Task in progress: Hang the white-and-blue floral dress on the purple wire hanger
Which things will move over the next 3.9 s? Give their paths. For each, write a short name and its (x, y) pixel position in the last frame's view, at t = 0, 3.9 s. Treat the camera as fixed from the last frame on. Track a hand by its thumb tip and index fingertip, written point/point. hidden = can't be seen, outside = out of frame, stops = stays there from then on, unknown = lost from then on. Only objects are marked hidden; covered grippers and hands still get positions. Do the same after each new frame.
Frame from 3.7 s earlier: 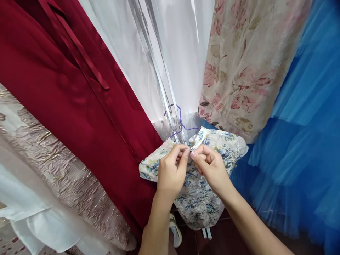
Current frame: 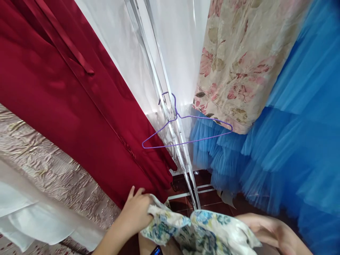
white-and-blue floral dress: (202, 232) (198, 164)
purple wire hanger: (181, 127) (190, 104)
left hand: (148, 216)/(153, 209) (140, 135)/(143, 134)
right hand: outside/(233, 248) (276, 108)/(253, 104)

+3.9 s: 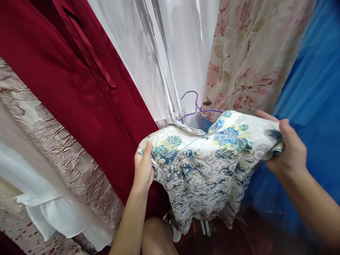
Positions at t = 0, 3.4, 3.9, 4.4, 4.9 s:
white-and-blue floral dress: (205, 170) (177, 195) (178, 200) (179, 201) (181, 192)
purple wire hanger: (198, 113) (177, 138) stops
right hand: (281, 119)/(259, 114) (197, 202)/(202, 211) (198, 203)/(201, 211) (205, 203)/(209, 215) (208, 209)/(211, 219)

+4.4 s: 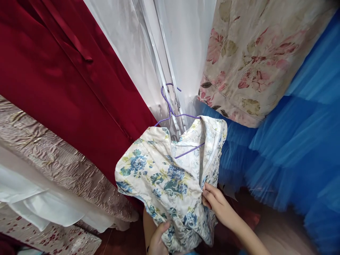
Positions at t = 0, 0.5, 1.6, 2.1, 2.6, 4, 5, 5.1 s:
white-and-blue floral dress: (175, 188) (178, 179) (177, 177) (177, 171) (175, 169) (184, 171) (179, 157) (182, 157)
left hand: (168, 219)/(173, 209) (163, 209)/(155, 207) (198, 206)/(202, 207) (198, 205)/(202, 206) (192, 198)/(195, 202) (173, 139)/(178, 139) (110, 139)/(111, 139) (114, 144)/(114, 145)
right hand: (202, 189)/(206, 200) (205, 194)/(208, 204) (202, 204)/(205, 215) (186, 147)/(185, 159) (178, 134)/(175, 140) (180, 144)/(185, 154) (183, 179)/(190, 188) (184, 183)/(189, 191)

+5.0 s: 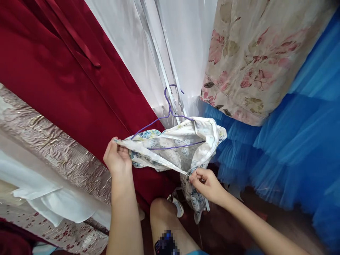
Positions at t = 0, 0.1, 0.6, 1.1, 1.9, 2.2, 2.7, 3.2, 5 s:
white-and-blue floral dress: (183, 156) (186, 156) (212, 188) (215, 206) (236, 199) (217, 178) (195, 174) (188, 162) (202, 167)
purple wire hanger: (172, 125) (172, 125) (172, 125) (172, 125) (172, 125) (172, 125) (172, 125) (172, 125) (179, 119)
left hand: (118, 140)/(119, 139) (121, 144)/(121, 145) (180, 166)/(182, 173) (268, 241)/(286, 240) (215, 211)/(210, 195) (202, 189)/(198, 172) (168, 182)/(167, 170) (140, 146)/(139, 158) (148, 138)/(149, 139)
right hand: (188, 177)/(195, 186) (188, 181)/(194, 189) (209, 185)/(217, 195) (224, 171)/(214, 193) (236, 148)/(258, 152) (202, 112)/(213, 117) (197, 118)/(203, 126) (195, 120)/(201, 128) (248, 126)/(228, 133)

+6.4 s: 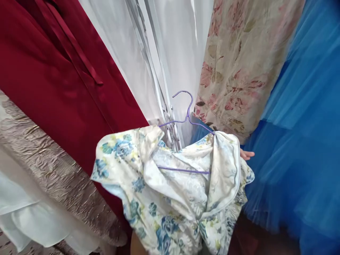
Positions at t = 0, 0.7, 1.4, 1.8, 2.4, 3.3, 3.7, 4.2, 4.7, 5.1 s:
white-and-blue floral dress: hidden hidden (177, 190) (172, 183) (176, 189) (187, 174) (179, 174) (178, 177) (183, 182) (185, 178)

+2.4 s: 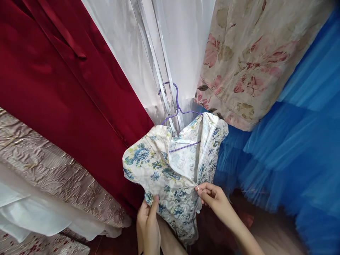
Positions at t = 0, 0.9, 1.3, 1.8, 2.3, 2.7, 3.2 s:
white-and-blue floral dress: (178, 177) (189, 162) (181, 162) (181, 165) (189, 171) (192, 167) (197, 162)
left hand: (155, 196)/(149, 191) (194, 195)/(196, 203) (196, 196)/(202, 197) (196, 200)/(205, 194) (177, 151)/(178, 141) (182, 132)/(185, 133) (146, 119)/(149, 120)
right hand: (198, 189)/(196, 192) (195, 194)/(195, 202) (192, 167)/(192, 172) (184, 130)/(184, 134) (187, 135)/(186, 138) (188, 132)/(188, 138) (184, 148)/(188, 154)

